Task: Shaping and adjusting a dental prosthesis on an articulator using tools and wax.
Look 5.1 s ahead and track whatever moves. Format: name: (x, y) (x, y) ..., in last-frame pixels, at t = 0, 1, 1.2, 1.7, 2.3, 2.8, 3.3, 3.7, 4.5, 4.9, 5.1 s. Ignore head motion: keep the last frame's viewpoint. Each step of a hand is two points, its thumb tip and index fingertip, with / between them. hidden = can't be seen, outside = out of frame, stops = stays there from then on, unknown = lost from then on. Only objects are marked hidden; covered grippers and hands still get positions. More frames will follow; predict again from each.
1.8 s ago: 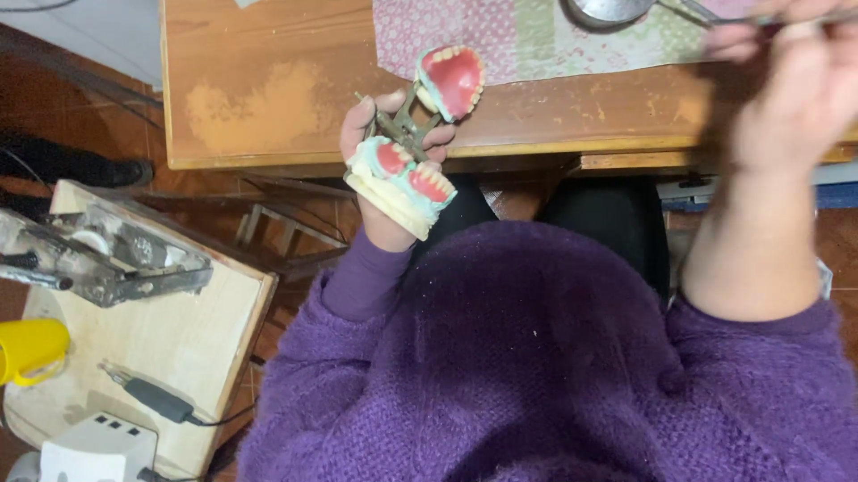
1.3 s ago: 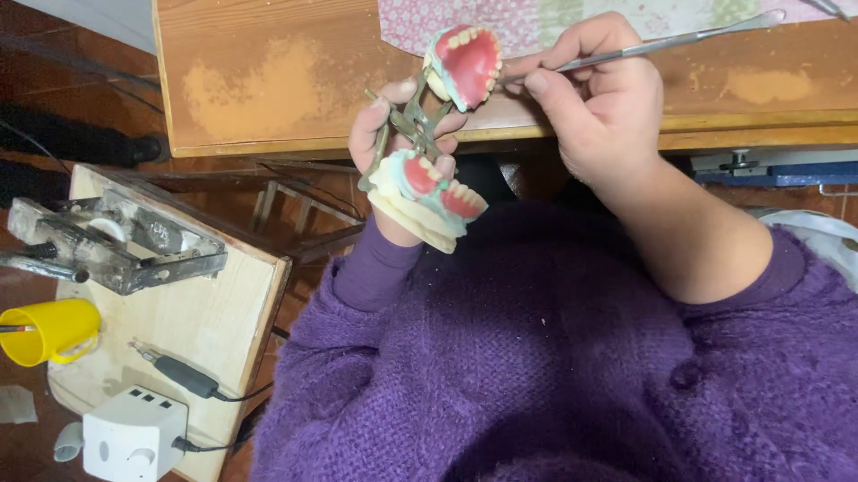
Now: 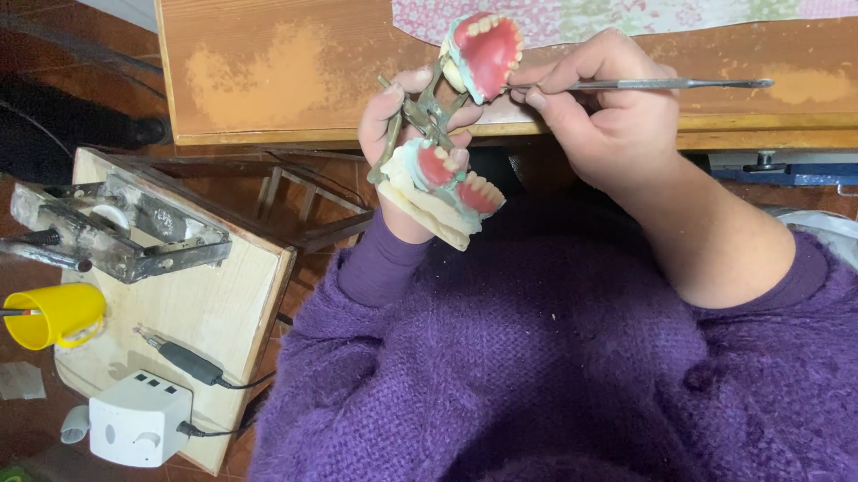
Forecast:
left hand: (462, 145)/(400, 96) (435, 137)/(399, 96) (446, 140)/(399, 96) (462, 145)/(402, 92) (463, 150)/(402, 94) (466, 150)/(405, 93) (460, 143)/(402, 94) stops
right hand: (535, 91)/(557, 87) (543, 96)/(562, 90) (538, 97)/(557, 97) (538, 94)/(554, 93) (538, 90)/(561, 94) (548, 85)/(566, 81) (547, 82)/(572, 75) (543, 85)/(566, 80) (543, 91)/(566, 82) (534, 92)/(553, 97) (533, 93)/(551, 99)

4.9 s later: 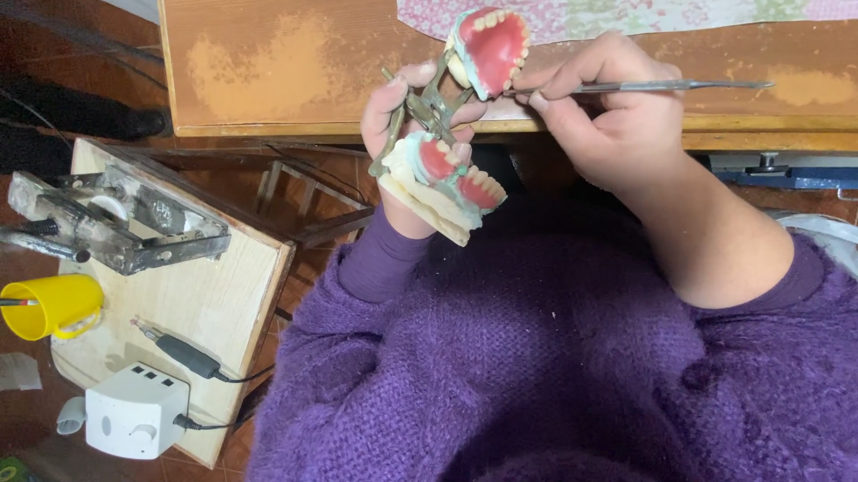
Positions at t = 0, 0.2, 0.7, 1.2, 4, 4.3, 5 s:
dental articulator with wax dentures: (432, 114) (429, 113) (429, 103) (418, 97) (366, 114) (332, 107) (407, 34)
flat-bladed metal wax carver: (641, 86) (637, 91) (641, 92) (661, 66) hidden hidden hidden
left hand: (465, 144)/(406, 89) (465, 138)/(404, 85) (463, 122)/(404, 72) (483, 146)/(399, 70) (344, 126)/(317, 82) (357, 131)/(253, 92) (425, 66)/outside
right hand: (540, 90)/(559, 95) (539, 91)/(557, 97) (549, 91)/(565, 102) (570, 79)/(597, 70) (689, 44)/(670, 36) (456, 153)/(442, 71) outside

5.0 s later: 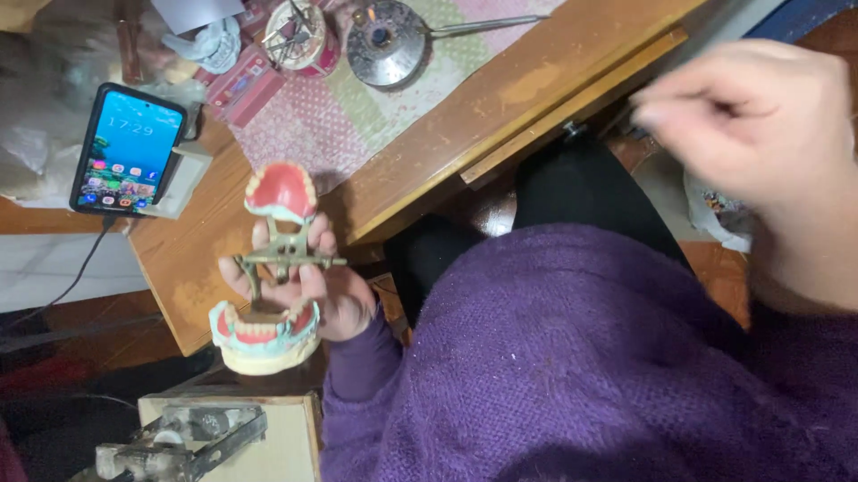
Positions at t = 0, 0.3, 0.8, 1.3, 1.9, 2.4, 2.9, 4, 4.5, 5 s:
dental articulator with wax dentures: (284, 254) (271, 222) (285, 216) (300, 228) (323, 213) (326, 202) (328, 200) (329, 204) (329, 211) (333, 214)
plastic alcohol torch bottle: hidden hidden hidden hidden (576, 6) (446, 157) (448, 148) (451, 134) (595, 25) hidden
left hand: (305, 264)/(220, 263) (270, 239)/(211, 223) (247, 237)/(256, 201) (299, 241)/(248, 225) (356, 223)/(261, 216) (350, 219)/(267, 201) (350, 218)/(269, 196) (351, 219)/(271, 198) (353, 225)/(268, 206) (353, 231)/(270, 205)
right hand: (640, 116)/(652, 106) (512, 259)/(514, 251) (528, 218)/(496, 240) unknown

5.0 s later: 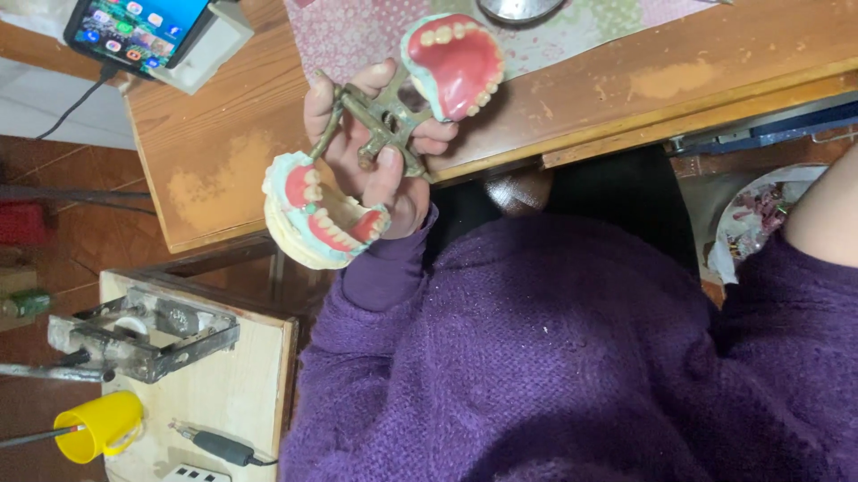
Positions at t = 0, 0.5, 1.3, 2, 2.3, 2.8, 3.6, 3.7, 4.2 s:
thin double-ended metal wax spatula: hidden hidden hidden outside outside outside (496, 134) stops
left hand: (397, 151)/(316, 84) (392, 151)/(301, 92) (398, 147)/(312, 91) (399, 148)/(309, 90) (402, 147)/(311, 90) (406, 151)/(315, 92) (410, 159)/(306, 108) (409, 158)/(307, 106) (404, 152)/(303, 97)

